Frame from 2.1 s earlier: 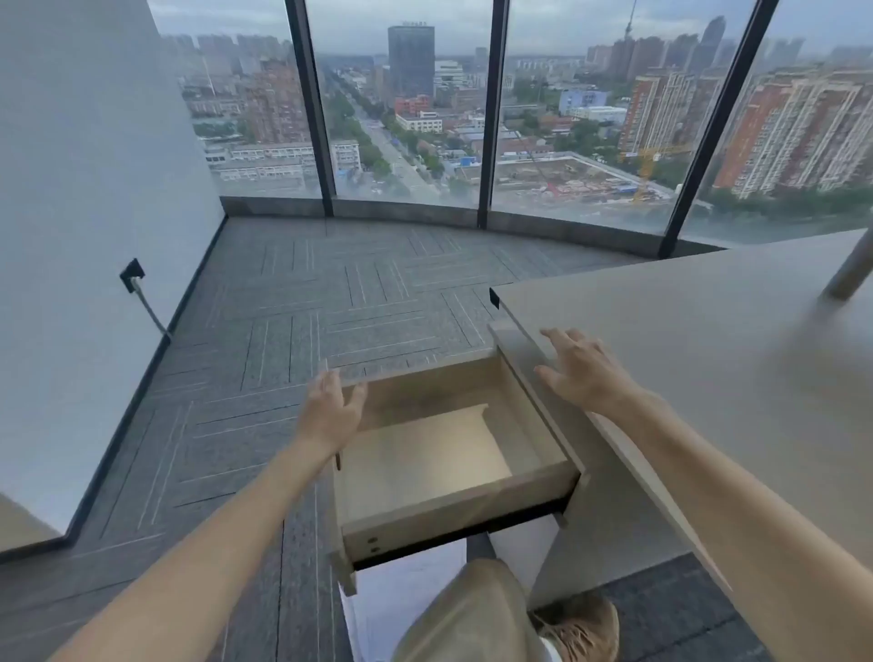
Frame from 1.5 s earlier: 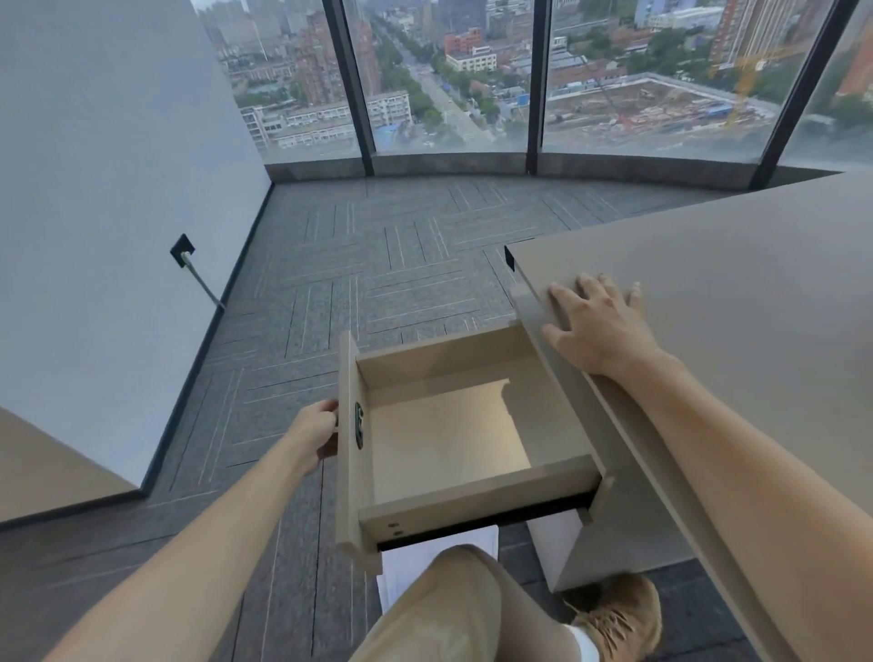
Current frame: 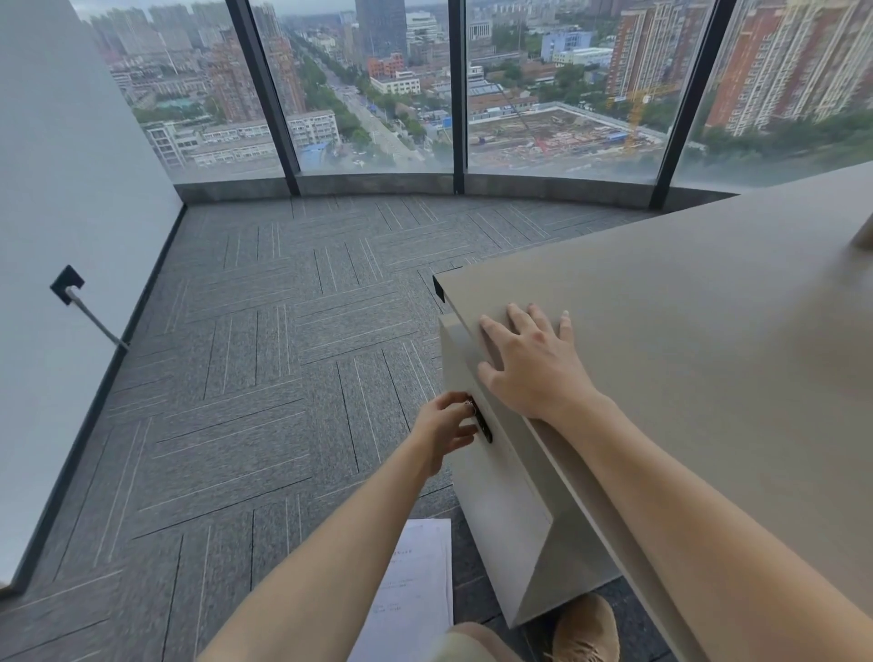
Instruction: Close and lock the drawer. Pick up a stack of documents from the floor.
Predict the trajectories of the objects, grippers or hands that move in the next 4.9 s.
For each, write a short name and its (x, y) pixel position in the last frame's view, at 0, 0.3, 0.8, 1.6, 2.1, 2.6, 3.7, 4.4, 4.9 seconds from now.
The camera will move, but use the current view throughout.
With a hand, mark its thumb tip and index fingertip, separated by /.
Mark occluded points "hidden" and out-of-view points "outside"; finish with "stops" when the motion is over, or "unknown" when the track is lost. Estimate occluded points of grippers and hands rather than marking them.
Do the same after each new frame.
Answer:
stack of white documents: (409, 590) (409, 590) (409, 590) (409, 590) (409, 590) (409, 590) (409, 590) (409, 590) (349, 550)
left hand: (476, 410)/(479, 403) (474, 409)/(473, 409) (469, 413)/(472, 422) (390, 433)/(389, 442) (206, 539)/(218, 531) (176, 604)/(181, 589) (326, 608)/(322, 607) (342, 617)/(336, 606) (354, 612)/(334, 613)
right hand: (483, 360)/(483, 313) (484, 360)/(483, 313) (482, 359)/(483, 312) (462, 380)/(483, 367) (304, 550)/(332, 472) (284, 567)/(308, 504) (407, 573)/(417, 571) (403, 587)/(424, 555) (424, 590)/(438, 579)

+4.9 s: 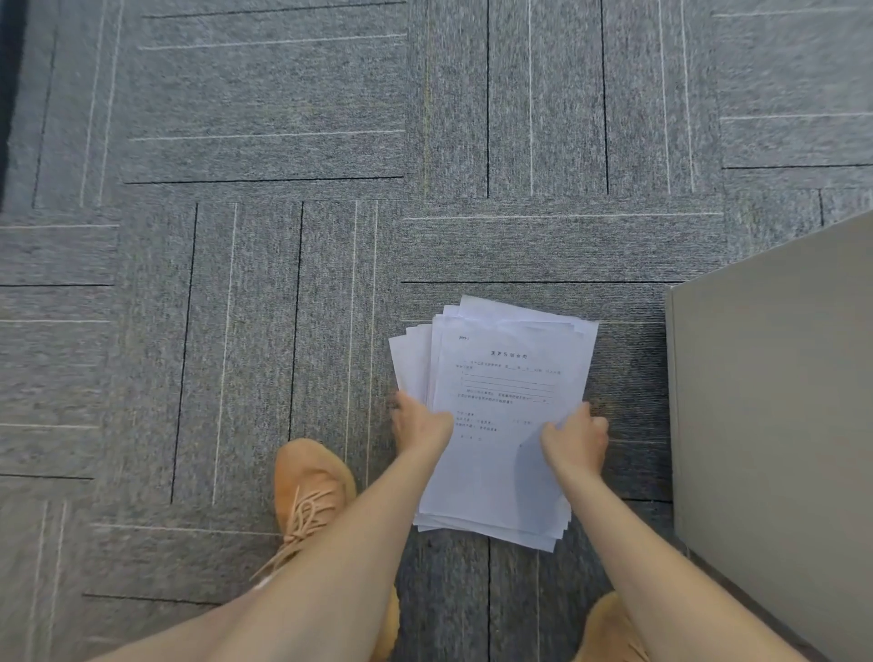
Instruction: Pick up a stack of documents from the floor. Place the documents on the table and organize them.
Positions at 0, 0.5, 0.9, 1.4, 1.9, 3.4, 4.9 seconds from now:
stack of white documents: (494, 420) (478, 418) (478, 424) (461, 375) hidden hidden hidden
left hand: (441, 419)/(410, 399) (427, 419)/(405, 397) (430, 423)/(422, 400) (384, 368)/(387, 327) unknown
right hand: (555, 429)/(577, 417) (542, 425)/(539, 413) (533, 422)/(540, 412) (537, 370)/(527, 354) unknown

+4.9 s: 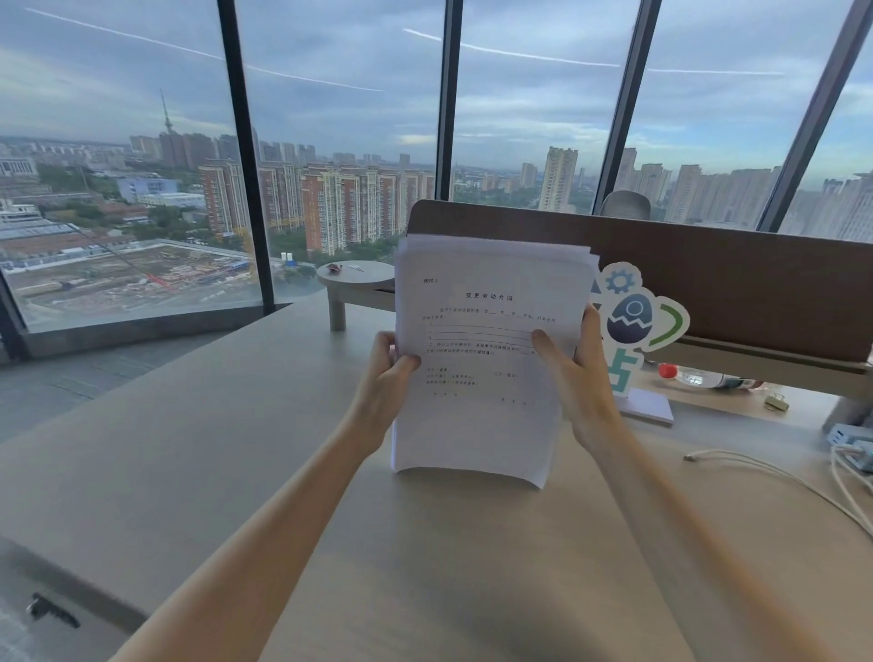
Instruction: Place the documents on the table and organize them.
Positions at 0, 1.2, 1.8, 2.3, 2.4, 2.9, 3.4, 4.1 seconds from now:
stack of white documents: (484, 358) (480, 359) (456, 362) (373, 393) (352, 401) (313, 384) (308, 369) (304, 368)
left hand: (413, 364)/(413, 351) (418, 392)/(429, 374) (402, 386)/(402, 390) (301, 402)/(300, 387) (283, 402)/(287, 388) (253, 375)/(259, 372) (244, 360)/(254, 351) (247, 349)/(252, 347)
right hand: (535, 332)/(559, 300) (531, 384)/(532, 357) (515, 376)/(522, 355) (432, 401)/(418, 397) (412, 407)/(402, 402) (362, 382)/(351, 387) (344, 373)/(355, 355) (337, 363)/(342, 358)

